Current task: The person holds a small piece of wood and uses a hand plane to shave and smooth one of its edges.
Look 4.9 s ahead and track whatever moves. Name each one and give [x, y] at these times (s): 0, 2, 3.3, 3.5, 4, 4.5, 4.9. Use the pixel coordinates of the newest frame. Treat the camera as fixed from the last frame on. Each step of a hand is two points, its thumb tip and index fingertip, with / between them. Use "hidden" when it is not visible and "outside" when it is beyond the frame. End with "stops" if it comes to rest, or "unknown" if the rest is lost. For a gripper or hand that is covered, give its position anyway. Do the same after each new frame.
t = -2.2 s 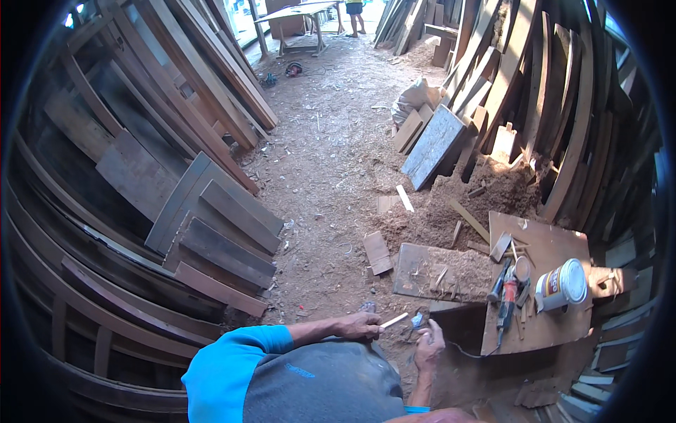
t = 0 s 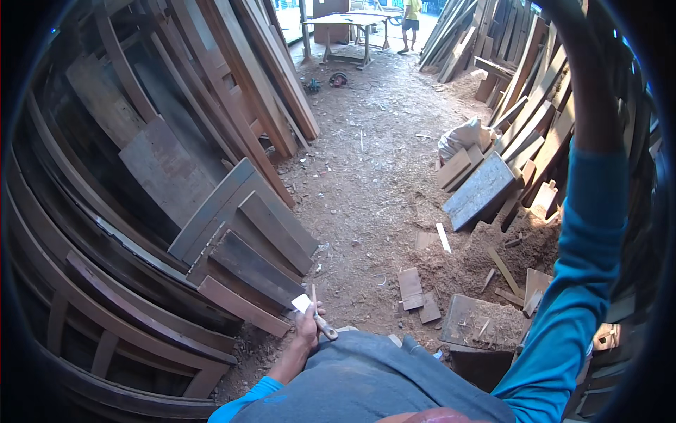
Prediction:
small wooden stick: [314, 297] hidden [397, 53] [400, 47] [401, 48] [401, 34] [405, 33]
metal scraper blade with handle: [314, 316] [346, 138] [392, 54] [396, 48] [398, 48] [398, 34] [403, 33]
left hand: [310, 303]/[320, 304] [349, 131]/[352, 138] [396, 53]/[397, 55] [400, 47]/[400, 49] [400, 48]/[400, 49] [401, 34]/[400, 34] [406, 33]/[405, 34]

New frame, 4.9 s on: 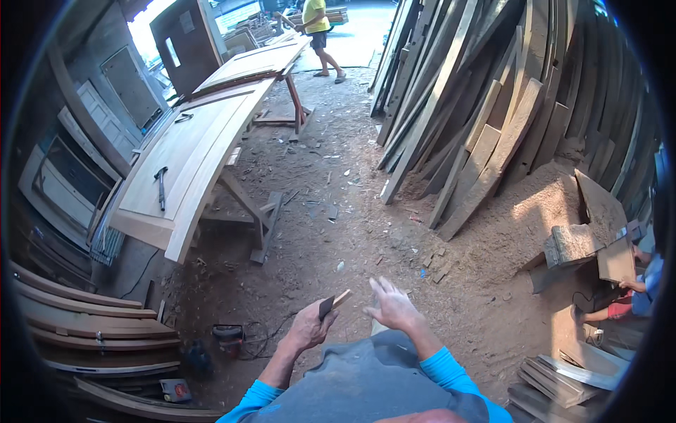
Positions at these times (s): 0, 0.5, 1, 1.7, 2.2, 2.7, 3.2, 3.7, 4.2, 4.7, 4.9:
small wooden stick: [340, 299] [333, 192] [332, 106] [326, 69] [334, 55] [343, 37] [346, 34] [346, 34] [334, 39] [323, 44] [319, 45]
metal scraper blade with handle: [326, 309] [325, 200] [326, 110] [322, 69] [331, 56] [340, 38] [342, 34] [344, 34] [334, 40] [326, 45] [323, 47]
left hand: [342, 311]/[337, 309] [333, 201]/[329, 202] [330, 109]/[327, 112] [327, 68]/[324, 72] [334, 54]/[330, 58] [342, 37]/[340, 39] [345, 33]/[343, 36] [345, 33]/[343, 36] [331, 47]/[330, 50] [331, 51]/[333, 52] [322, 45]/[324, 47]
right hand: [370, 309]/[381, 283] [353, 85]/[353, 74] [360, 145]/[365, 148] [327, 19]/[326, 18] [371, 90]/[374, 94] [381, 84]/[382, 87] [363, 52]/[365, 55] [337, 15]/[335, 14] [353, 45]/[354, 48] [373, 52]/[374, 53] [360, 43]/[361, 45]

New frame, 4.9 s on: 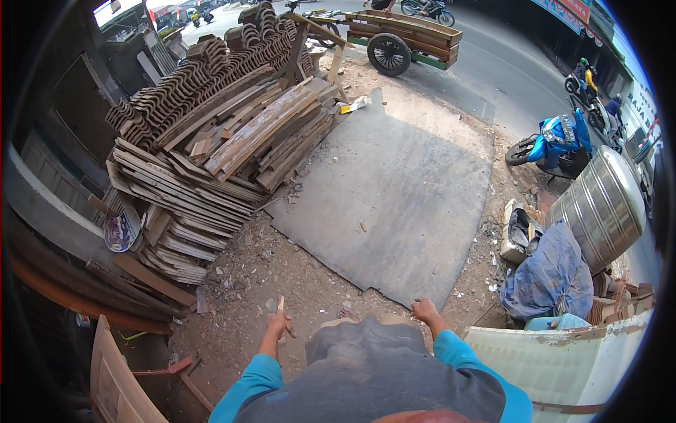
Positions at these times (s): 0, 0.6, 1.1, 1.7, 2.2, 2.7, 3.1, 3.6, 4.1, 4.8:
small wooden stick: [281, 307] [298, 283] [321, 328] outside outside hidden hidden hidden hidden hidden
metal scraper blade with handle: [287, 327] [297, 293] [311, 305] [321, 398] outside hidden hidden hidden outside hidden
left hand: [291, 310]/[295, 319] [294, 288]/[308, 293] [312, 331]/[316, 323] outside outside unknown
right hand: [419, 307]/[421, 304] [320, 293]/[306, 284] [330, 302]/[321, 298] [327, 394]/[326, 389] outside unknown

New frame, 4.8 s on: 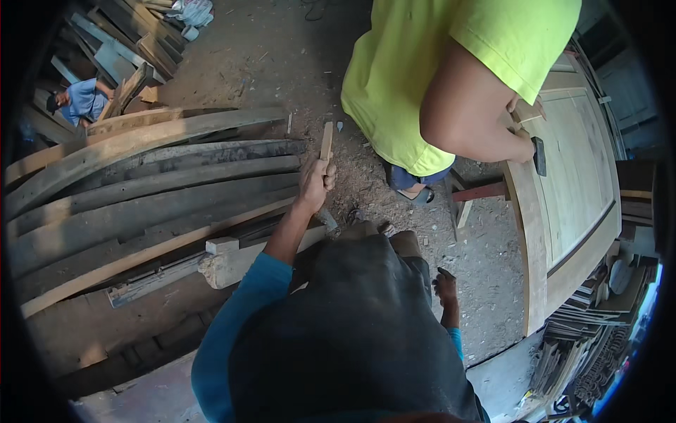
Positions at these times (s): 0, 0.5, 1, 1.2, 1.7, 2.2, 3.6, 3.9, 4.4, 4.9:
small wooden stick: [326, 145] [303, 152] [257, 127] [222, 113] [207, 73] [213, 10] outside outside outside outside
metal scraper blade with handle: [390, 223] [323, 183] [265, 143] [228, 121] [212, 70] [220, 10] outside outside outside outside
left hand: [322, 163]/[329, 160] [307, 171]/[317, 161] [257, 146]/[257, 135] [225, 127]/[230, 119] [211, 77]/[217, 71] [217, 13]/[222, 12] outside outside outside outside
right hand: [448, 278]/[446, 272] [346, 202]/[335, 180] [281, 154]/[271, 143] [242, 129]/[235, 121] [222, 69]/[219, 68] [225, 7]/[223, 10] outside outside outside outside

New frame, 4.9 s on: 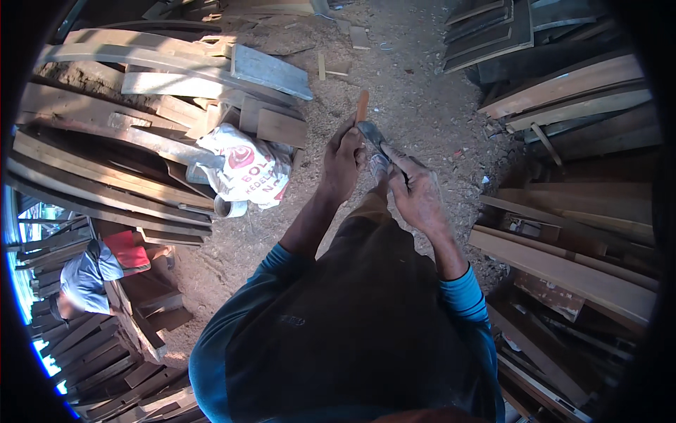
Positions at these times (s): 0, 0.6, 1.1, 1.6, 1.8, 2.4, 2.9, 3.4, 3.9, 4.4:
small wooden stick: [361, 111] [404, 8] outside outside outside outside outside outside stops
metal scraper blade with handle: [375, 140] [413, 8] outside outside outside outside outside outside stops
left hand: [356, 130]/[366, 119] [401, 12]/[399, 13] outside outside outside outside outside outside outside outside
right hand: [396, 171]/[389, 145] [424, 25]/[418, 17] outside outside outside outside outside outside stops

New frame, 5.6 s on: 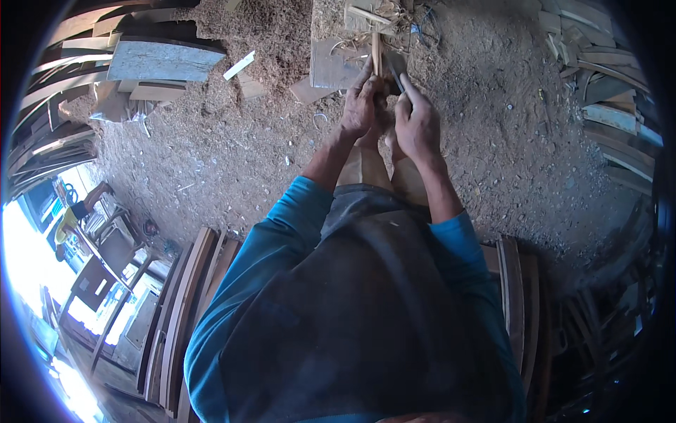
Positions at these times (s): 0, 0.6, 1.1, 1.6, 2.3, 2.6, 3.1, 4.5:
metal scraper blade with handle: [396, 72] [387, 59] [390, 56] [387, 79] [389, 73] [391, 48] [390, 75] [392, 89]
left hand: [375, 80]/[373, 60] [375, 76]/[378, 60] [382, 79]/[381, 60] [380, 77]/[383, 63] [386, 77]/[388, 62] [391, 77]/[387, 58] [399, 85]/[393, 72] [383, 76]/[386, 65]
right hand: [401, 96]/[403, 78] [389, 87]/[392, 70] [390, 80]/[394, 65] [391, 111]/[392, 91] [393, 104]/[393, 86] [393, 74]/[396, 58] [392, 105]/[395, 84] [400, 118]/[399, 98]

